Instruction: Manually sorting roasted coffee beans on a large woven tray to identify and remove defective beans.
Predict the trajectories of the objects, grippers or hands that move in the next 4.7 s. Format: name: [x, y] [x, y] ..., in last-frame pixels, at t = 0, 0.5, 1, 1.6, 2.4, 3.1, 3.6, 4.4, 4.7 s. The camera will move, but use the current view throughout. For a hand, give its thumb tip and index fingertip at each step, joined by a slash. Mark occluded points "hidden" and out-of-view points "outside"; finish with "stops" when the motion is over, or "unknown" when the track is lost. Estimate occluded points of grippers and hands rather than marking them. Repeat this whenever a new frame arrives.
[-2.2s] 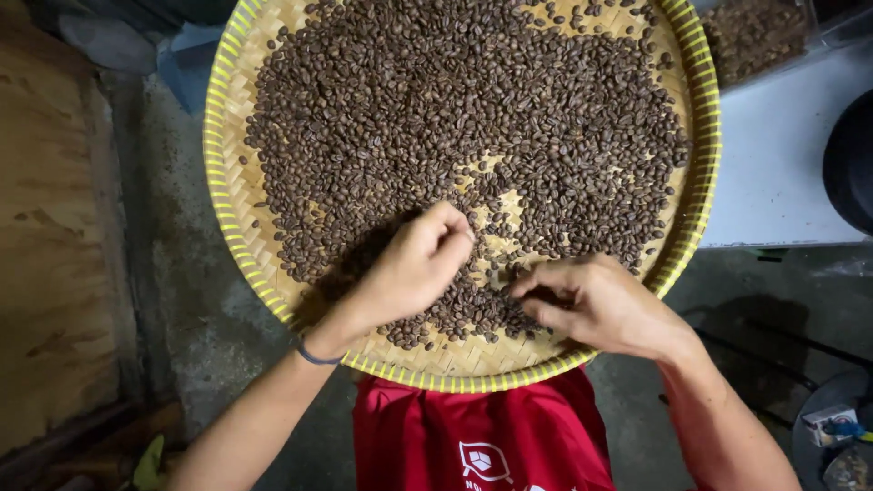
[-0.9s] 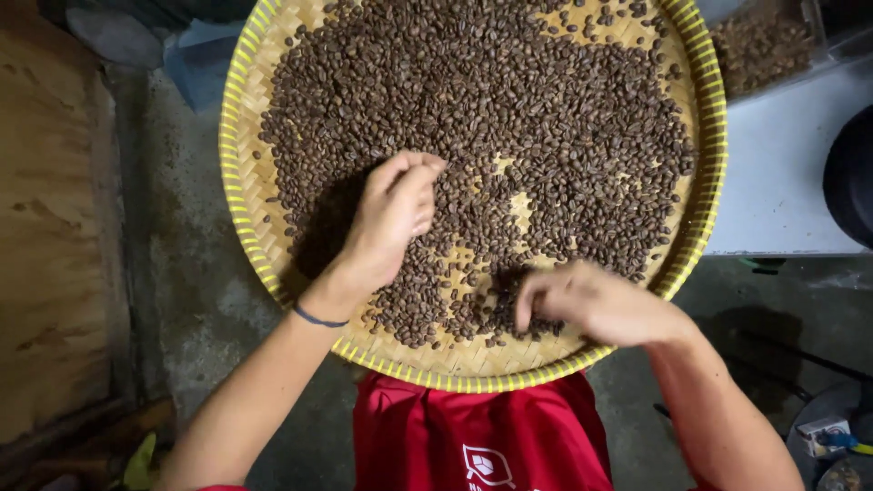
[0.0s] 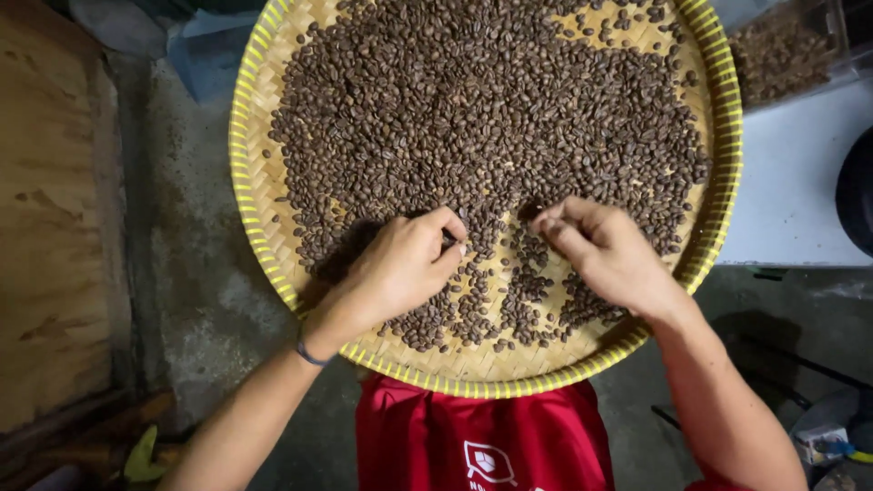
left hand: [457, 244]/[463, 237] [463, 258]/[465, 256] [459, 259]/[459, 256] [481, 237]/[470, 244] [427, 234]/[435, 257] [488, 315]/[494, 315] [500, 304]/[495, 313] [497, 320]/[503, 313] [505, 311]/[510, 310]
right hand: [551, 225]/[533, 233] [514, 268]/[506, 257] [505, 272]/[508, 264] [553, 232]/[540, 257] [493, 316]/[491, 297] [559, 239]/[563, 239] [555, 317]/[536, 320] [533, 342]/[534, 327] [570, 293]/[568, 297]

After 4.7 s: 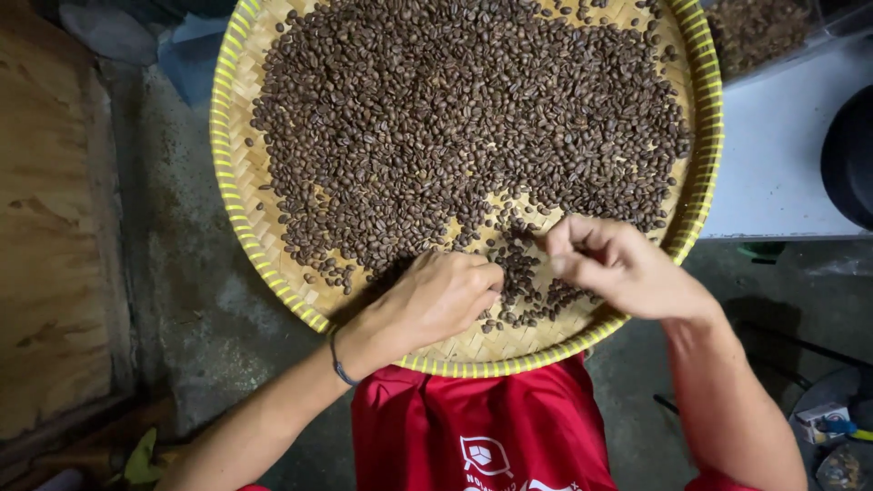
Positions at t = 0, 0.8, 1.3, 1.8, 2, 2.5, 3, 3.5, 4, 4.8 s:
handful of defective coffee beans: hidden hidden hidden hidden hidden hidden [502, 194] [704, 73] outside hidden
left hand: [490, 293]/[496, 291] [472, 292]/[478, 290] [467, 283]/[465, 287] [448, 291]/[461, 285] [448, 301]/[462, 289] [465, 205]/[472, 216] [506, 192]/[516, 145] [508, 164]/[490, 101] [493, 230]/[468, 136] [449, 146]/[380, 84]
right hand: [552, 270]/[550, 275] [541, 266]/[531, 269] [525, 297]/[518, 283] [530, 314]/[526, 285] [524, 308]/[528, 283] [534, 215]/[520, 209] [516, 180]/[502, 190] [582, 141]/[608, 173] outside [731, 22]/[711, 10]

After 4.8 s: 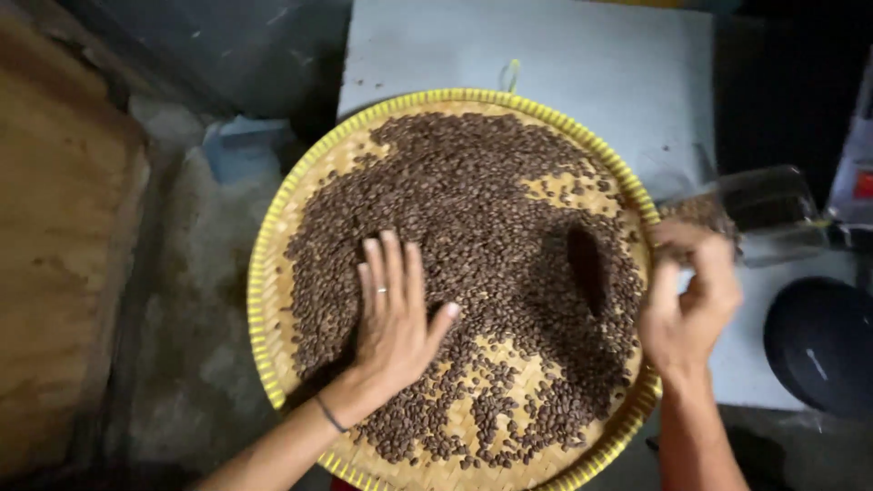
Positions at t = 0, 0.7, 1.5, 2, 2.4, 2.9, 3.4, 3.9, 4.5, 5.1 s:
left hand: [453, 303]/[404, 242] [560, 359]/[545, 281] [427, 345]/[387, 279] [443, 336]/[444, 315] [448, 339]/[454, 322] [474, 329]/[479, 326] [473, 318]/[480, 316] [485, 292]/[483, 295] [472, 293]/[489, 298] [497, 315]/[501, 311]
right hand: [673, 252]/[657, 243] [573, 289]/[569, 247] [529, 326]/[551, 264] [481, 336]/[484, 320] [483, 329]/[485, 319] [526, 364]/[520, 352] [549, 322]/[549, 310] [532, 317]/[534, 303] [540, 316]/[544, 309] [523, 322]/[525, 309]

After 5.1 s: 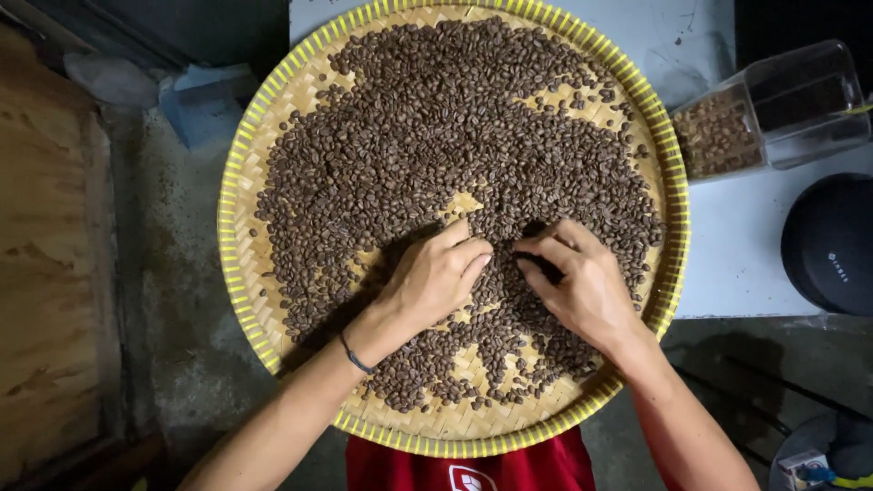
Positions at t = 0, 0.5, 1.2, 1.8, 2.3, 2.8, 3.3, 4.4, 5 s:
left hand: [487, 261]/[491, 256] [487, 262]/[490, 253] [435, 229]/[452, 237] [454, 271]/[458, 263] [429, 262]/[441, 258] [437, 265]/[445, 257] [435, 219]/[448, 230] [517, 264]/[522, 253] [472, 219]/[475, 236]
right hand: [515, 266]/[516, 252] [510, 265]/[508, 252] [545, 246]/[536, 243] [515, 254]/[510, 266] [468, 255]/[463, 248] [538, 228]/[530, 229] [615, 216]/[594, 210] [548, 250]/[541, 234] [547, 267]/[536, 261]

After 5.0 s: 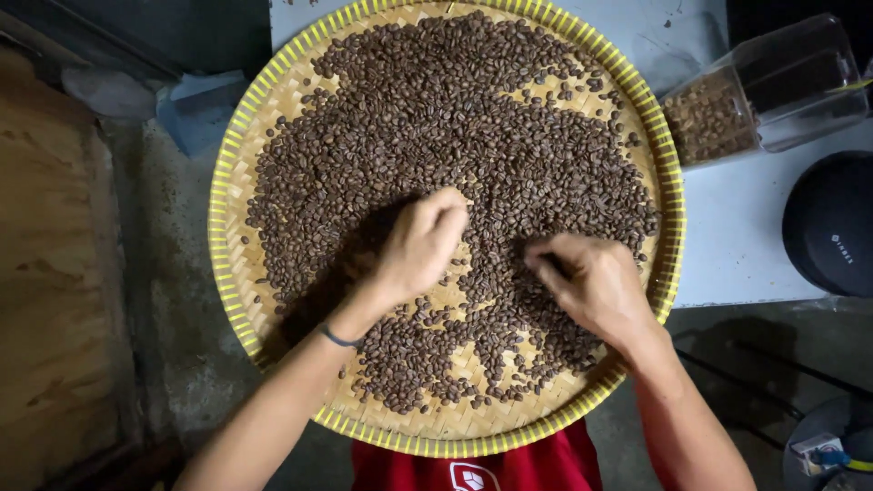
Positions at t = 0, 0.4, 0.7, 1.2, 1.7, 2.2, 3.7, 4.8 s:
left hand: [457, 217]/[462, 234] [436, 209]/[450, 229] [445, 218]/[468, 216] [491, 230]/[495, 229] [435, 228]/[435, 230] [412, 200]/[417, 190] [447, 206]/[456, 198] [344, 157]/[356, 162]
right hand: [535, 262]/[524, 256] [512, 279]/[510, 272] [511, 294]/[512, 287] [578, 236]/[577, 218] [533, 223]/[527, 205] [556, 248]/[540, 243] [494, 232]/[482, 211] [490, 231]/[493, 226]

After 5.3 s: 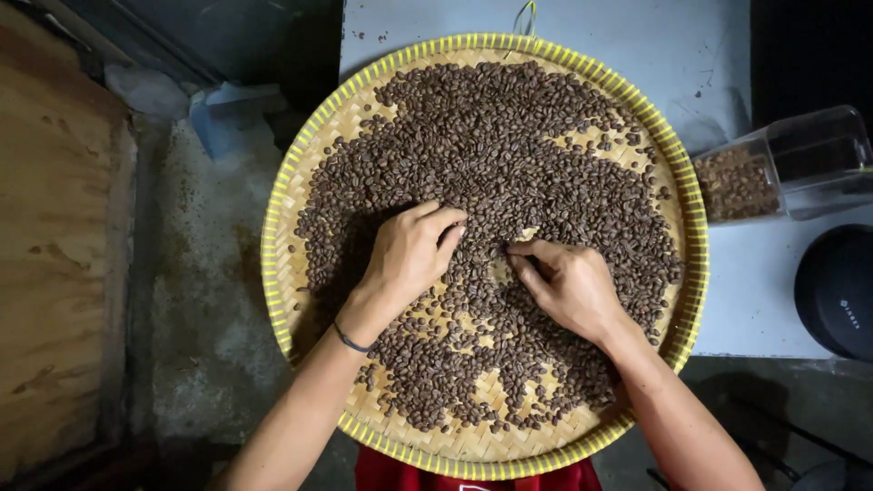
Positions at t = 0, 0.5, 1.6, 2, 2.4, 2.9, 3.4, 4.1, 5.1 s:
left hand: [459, 229]/[465, 222] [448, 210]/[446, 209] [433, 201]/[439, 198] [430, 209]/[445, 208] [479, 247]/[482, 236] [474, 261]/[482, 259] [455, 293]/[460, 281] [456, 322]/[466, 315] [491, 308]/[503, 298]
right hand: [516, 269]/[506, 256] [476, 255]/[470, 242] [469, 256]/[468, 243] [551, 201]/[548, 201] [585, 250]/[571, 239] [534, 284]/[530, 279] [525, 335]/[513, 328] [517, 340]/[510, 328] [533, 329]/[534, 314]

